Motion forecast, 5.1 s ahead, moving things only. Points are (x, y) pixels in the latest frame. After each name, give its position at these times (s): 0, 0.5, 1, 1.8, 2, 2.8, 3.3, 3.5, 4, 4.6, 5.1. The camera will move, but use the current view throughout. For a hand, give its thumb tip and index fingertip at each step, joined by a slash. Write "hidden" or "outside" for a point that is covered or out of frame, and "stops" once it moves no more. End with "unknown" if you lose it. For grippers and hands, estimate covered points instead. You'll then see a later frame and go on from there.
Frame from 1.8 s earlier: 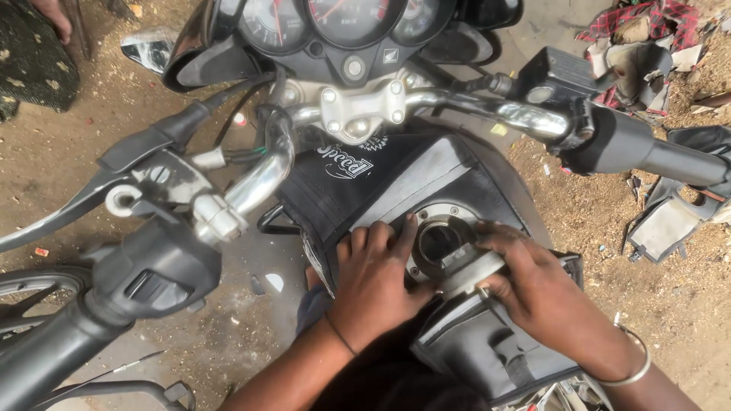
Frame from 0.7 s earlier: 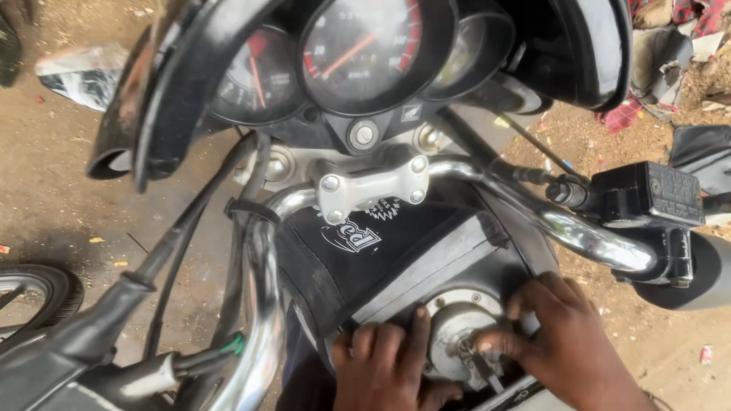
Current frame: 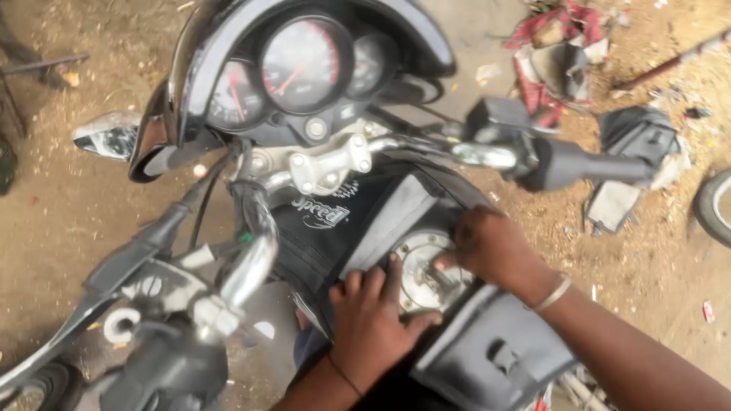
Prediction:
round silver fuel cap with key: (429, 272) (388, 331) stops
metal Allen key: hidden hidden (385, 306) (385, 306) (385, 306) (385, 306) (371, 286) (365, 278) hidden hidden hidden
small metal bolts: hidden hidden hidden hidden hidden (371, 264) (377, 299) (380, 316) (390, 370) hidden hidden
left hand: (441, 317)/(393, 260) (430, 323)/(423, 285) (435, 293)/(447, 268) (358, 375)/(354, 367) (382, 320)/(380, 317) (372, 269)/(372, 264) (372, 259)/(372, 254) (383, 259)/(381, 259) (394, 366)/(394, 366) (330, 398)/(333, 399) (352, 408)/(359, 405)
right hand: (439, 264)/(465, 244) outside outside outside (365, 364)/(361, 366) (383, 292)/(384, 287) (382, 291)/(386, 289) (385, 292)/(387, 293) (389, 398)/(399, 397) outside outside

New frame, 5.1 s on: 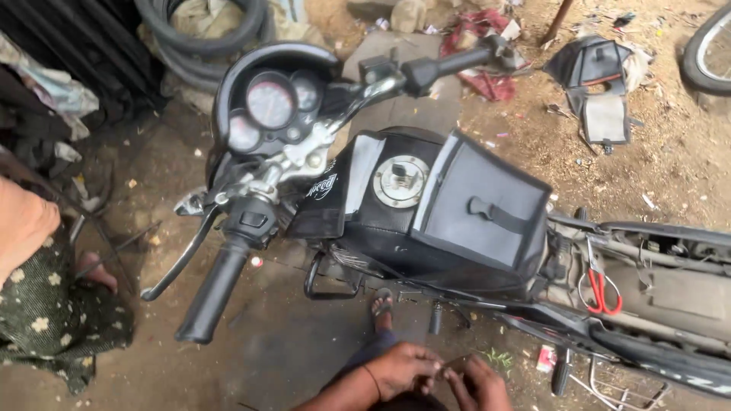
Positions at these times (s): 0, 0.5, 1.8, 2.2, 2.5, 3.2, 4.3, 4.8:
left hand: (436, 364)/(442, 363) (403, 284)/(411, 297) (417, 236)/(376, 210) (422, 231)/(380, 209) (424, 226)/(379, 209) (430, 217)/(383, 213) (419, 223)/(381, 217) (391, 192)/(386, 190)
right hand: (452, 375)/(453, 367) (555, 293)/(552, 283) (392, 199)/(373, 197) (393, 188)/(369, 174) (402, 179)/(391, 179) (421, 179)/(402, 181) (392, 202)/(388, 205) (386, 183)/(369, 180)

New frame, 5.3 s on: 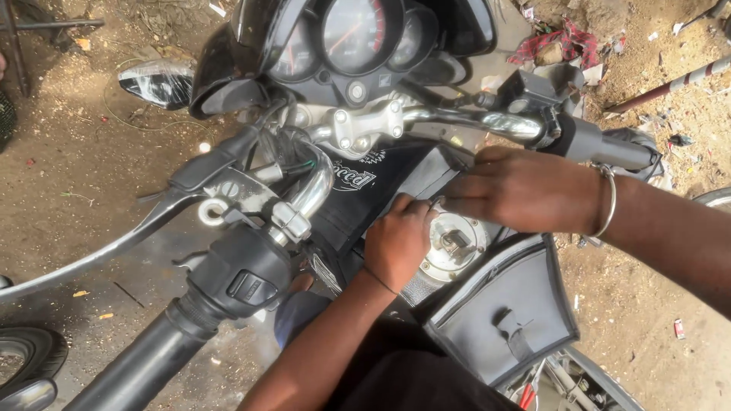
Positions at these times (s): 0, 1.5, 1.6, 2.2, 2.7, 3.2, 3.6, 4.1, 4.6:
right hand: (483, 210)/(450, 200) (467, 222)/(444, 201) (468, 217)/(449, 202) (431, 174)/(435, 188) (447, 212)/(453, 201) (452, 219)/(441, 204) (422, 205)/(445, 202) (445, 207)/(443, 179) (440, 233)/(455, 217)

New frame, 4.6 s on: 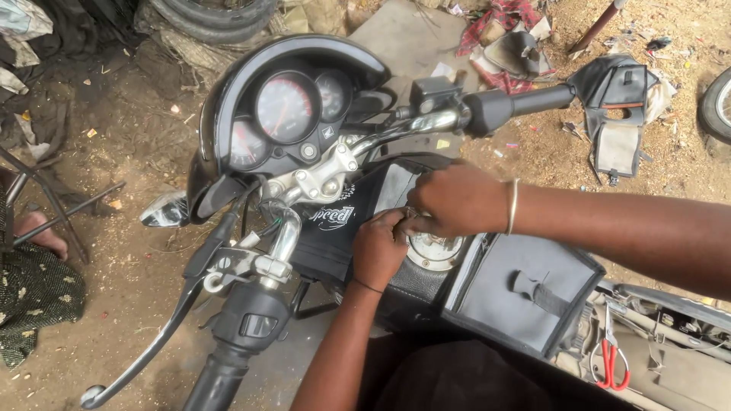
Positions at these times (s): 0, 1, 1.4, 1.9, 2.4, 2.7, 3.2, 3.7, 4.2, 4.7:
metal Allen key: (409, 205) (413, 211) hidden hidden hidden hidden hidden hidden hidden (418, 217)
right hand: (423, 229)/(430, 209) (403, 199)/(403, 193) (422, 220)/(421, 211) (433, 220)/(419, 211) (400, 211)/(419, 206) (405, 210)/(420, 205) (419, 225)/(437, 213) (437, 202)/(428, 199) (433, 233)/(433, 211) (428, 232)/(401, 225)

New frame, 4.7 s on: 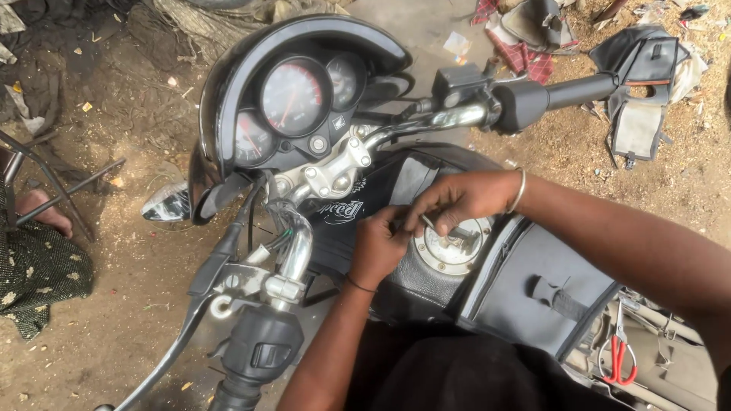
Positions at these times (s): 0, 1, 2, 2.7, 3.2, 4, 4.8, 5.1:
metal Allen key: (428, 223) hidden hidden hidden (493, 236) (545, 280) (518, 284) (525, 287)
left hand: (418, 223)/(416, 211) (425, 234)/(412, 227) (425, 223)/(427, 219) (414, 206)/(414, 204) (409, 314)/(417, 296) (437, 285)/(438, 277) (461, 296)/(449, 272) (461, 283)/(464, 279)
right hand: (439, 240)/(410, 230) (414, 216)/(433, 213) (429, 229)/(443, 214) (418, 209)/(431, 208) (514, 243)/(508, 234) (579, 278)/(583, 279) (531, 289)/(529, 279) (539, 290)/(539, 284)

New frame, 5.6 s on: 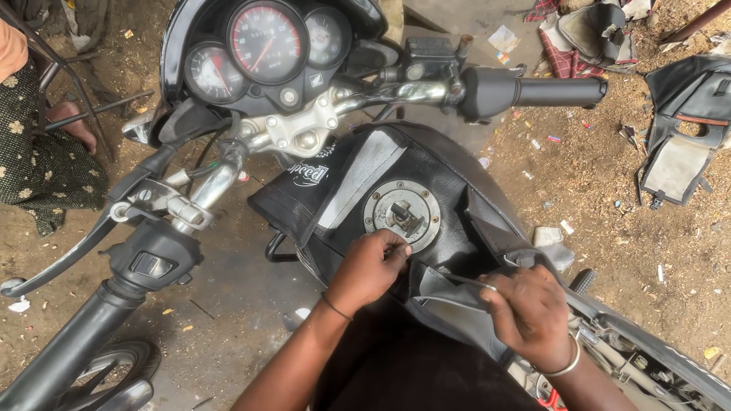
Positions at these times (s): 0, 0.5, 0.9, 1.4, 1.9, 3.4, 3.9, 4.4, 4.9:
metal Allen key: (471, 282) (447, 265) (428, 261) (411, 257) hidden hidden hidden hidden hidden
left hand: (411, 249)/(405, 250) (405, 256)/(392, 253) (408, 261)/(392, 253) (402, 256)/(405, 244) (407, 253)/(403, 248) (400, 257)/(398, 247) stops
right hand: (482, 288)/(485, 282) (464, 273)/(464, 262) (447, 271)/(445, 259) (436, 262)/(425, 248) (396, 269)/(395, 247) (430, 270)/(408, 246) (390, 244)/(408, 251) (391, 258)/(409, 241) (432, 283)/(418, 248)

